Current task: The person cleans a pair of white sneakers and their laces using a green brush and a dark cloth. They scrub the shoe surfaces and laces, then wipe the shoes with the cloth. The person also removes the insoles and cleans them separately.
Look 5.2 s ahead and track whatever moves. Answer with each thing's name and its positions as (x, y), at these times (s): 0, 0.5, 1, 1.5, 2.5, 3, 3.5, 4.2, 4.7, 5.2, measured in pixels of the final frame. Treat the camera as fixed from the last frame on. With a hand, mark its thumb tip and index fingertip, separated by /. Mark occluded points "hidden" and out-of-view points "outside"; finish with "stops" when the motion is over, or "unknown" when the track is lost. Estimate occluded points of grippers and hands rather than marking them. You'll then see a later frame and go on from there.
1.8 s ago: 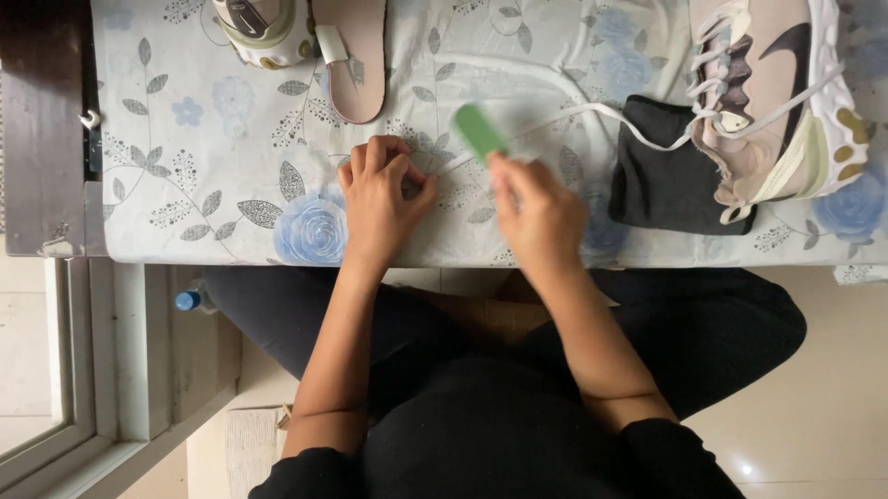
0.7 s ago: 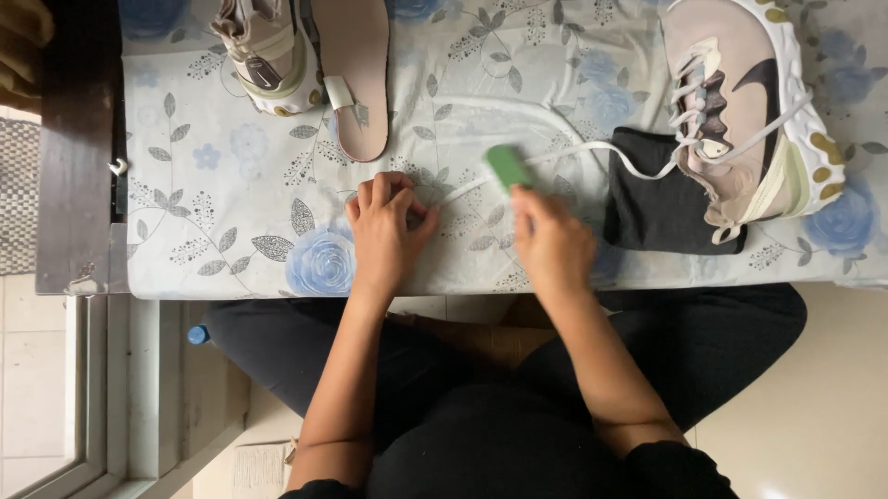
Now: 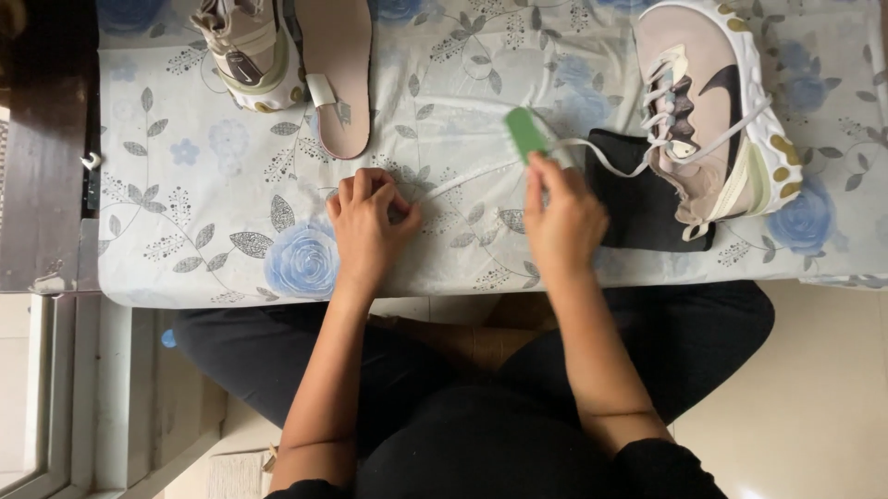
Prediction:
green cleaning brush: (527, 137) (488, 158) (454, 181) (433, 196) (449, 182) (487, 162) (524, 147) (440, 193) (432, 199) (453, 188)
white shoelace: (552, 146) (541, 154) (536, 162) (537, 145) (535, 139) (530, 144) (541, 142) (534, 148) (526, 166) (533, 150)
right hand: (527, 179)/(523, 167) (494, 198)/(490, 186) (474, 212)/(470, 201) (460, 215)/(455, 203) (468, 209)/(463, 198) (499, 195)/(495, 181) (525, 183)/(522, 170) (468, 216)/(461, 203) (461, 220)/(453, 206) (471, 218)/(463, 205)

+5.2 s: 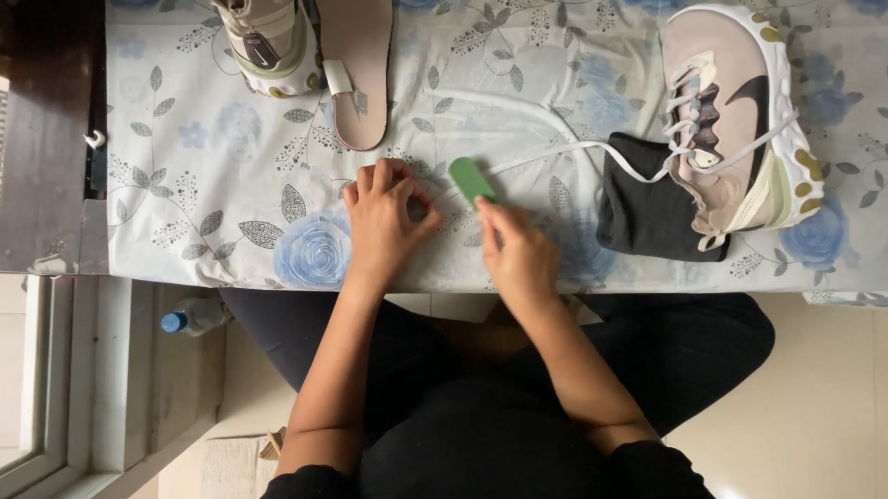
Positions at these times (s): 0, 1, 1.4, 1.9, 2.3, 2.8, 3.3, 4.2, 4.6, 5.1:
green cleaning brush: (473, 184) (488, 179) (454, 198) (460, 198) (509, 158) (490, 171) (472, 179) (515, 155) (571, 139) (543, 141)
white shoelace: (558, 150) (553, 154) (552, 150) (546, 169) (549, 161) (553, 153) (554, 154) (551, 146) (539, 148) (518, 158)
right hand: (489, 216)/(482, 202) (500, 213)/(499, 203) (477, 220)/(471, 210) (483, 220)/(479, 207) (513, 200)/(510, 188) (505, 208)/(498, 197) (491, 214)/(485, 203) (522, 198)/(516, 188) (565, 178)/(562, 163) (541, 184)/(538, 170)

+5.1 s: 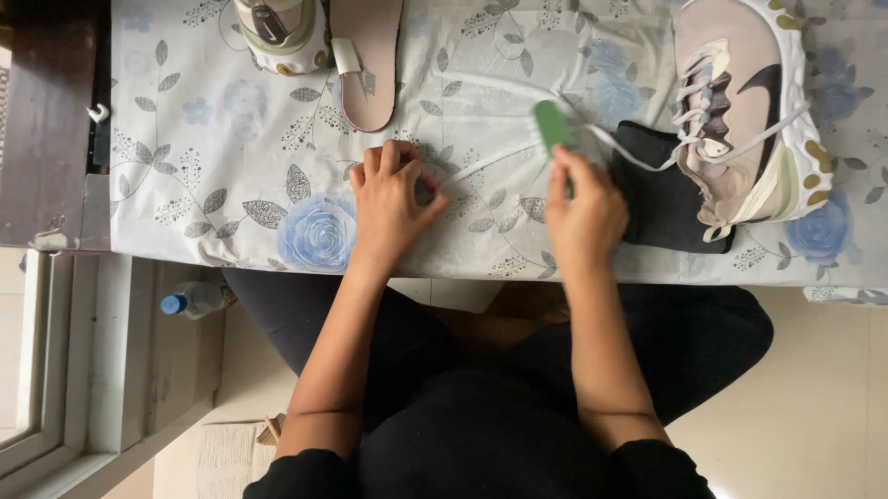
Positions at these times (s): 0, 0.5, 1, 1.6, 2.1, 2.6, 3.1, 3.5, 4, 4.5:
green cleaning brush: (554, 129) (578, 36) outside (532, 3) (478, 173) (503, 161) (595, 122) (578, 130) (611, 125) (603, 127)
white shoelace: (527, 146) (551, 130) (545, 132) (537, 135) (571, 130) (583, 122) (560, 139) (548, 141) (565, 141) (565, 141)
right hand: (549, 172)/(547, 158) (588, 64)/(587, 48) outside (552, 52)/(545, 22) (499, 208)/(490, 191) (521, 195)/(518, 185) (579, 167)/(581, 148) (571, 173)/(569, 156) (594, 168)/(595, 149) (588, 170)/(589, 154)

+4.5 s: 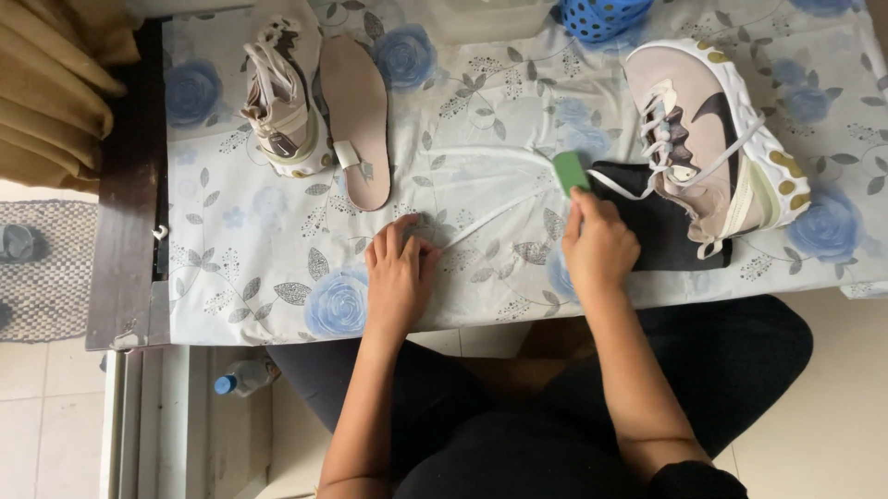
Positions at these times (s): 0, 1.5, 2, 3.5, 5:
green cleaning brush: (572, 175) (588, 164) (586, 145) (459, 215) (479, 208)
white shoelace: (538, 193) (539, 193) (545, 190) (537, 178) (545, 172)
right hand: (567, 214)/(565, 200) (586, 198)/(603, 163) (599, 168)/(608, 178) (476, 238)/(472, 208) (495, 244)/(486, 229)

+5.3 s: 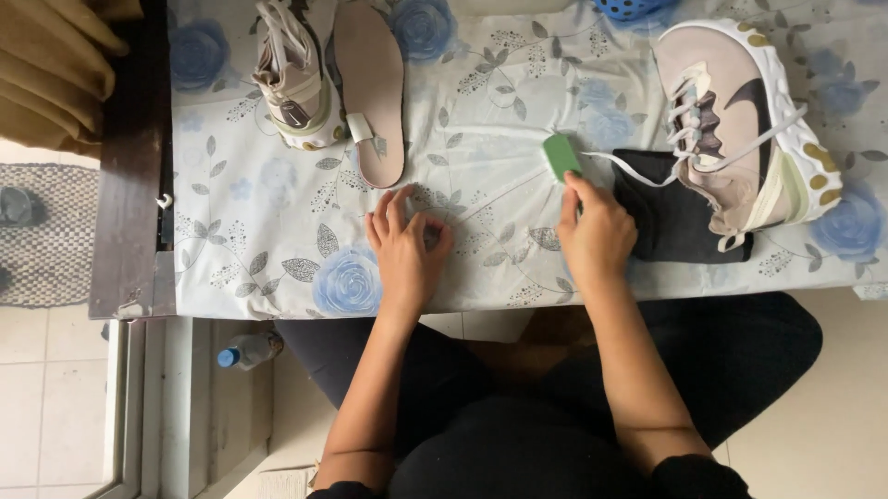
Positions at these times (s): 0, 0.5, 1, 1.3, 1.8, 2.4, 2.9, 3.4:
green cleaning brush: (563, 159) (489, 210) (476, 222) (534, 173) (465, 230) (565, 163) (574, 161) (560, 156)
white shoelace: (538, 172) (568, 158) (567, 160) (574, 155) (563, 165) (542, 172) (545, 171) (537, 169)
right hand: (560, 198)/(556, 180) (511, 243)/(502, 229) (499, 245)/(492, 234) (537, 220)/(530, 210) (494, 244)/(486, 233) (561, 202)/(557, 189) (573, 196)/(569, 183) (561, 196)/(555, 182)

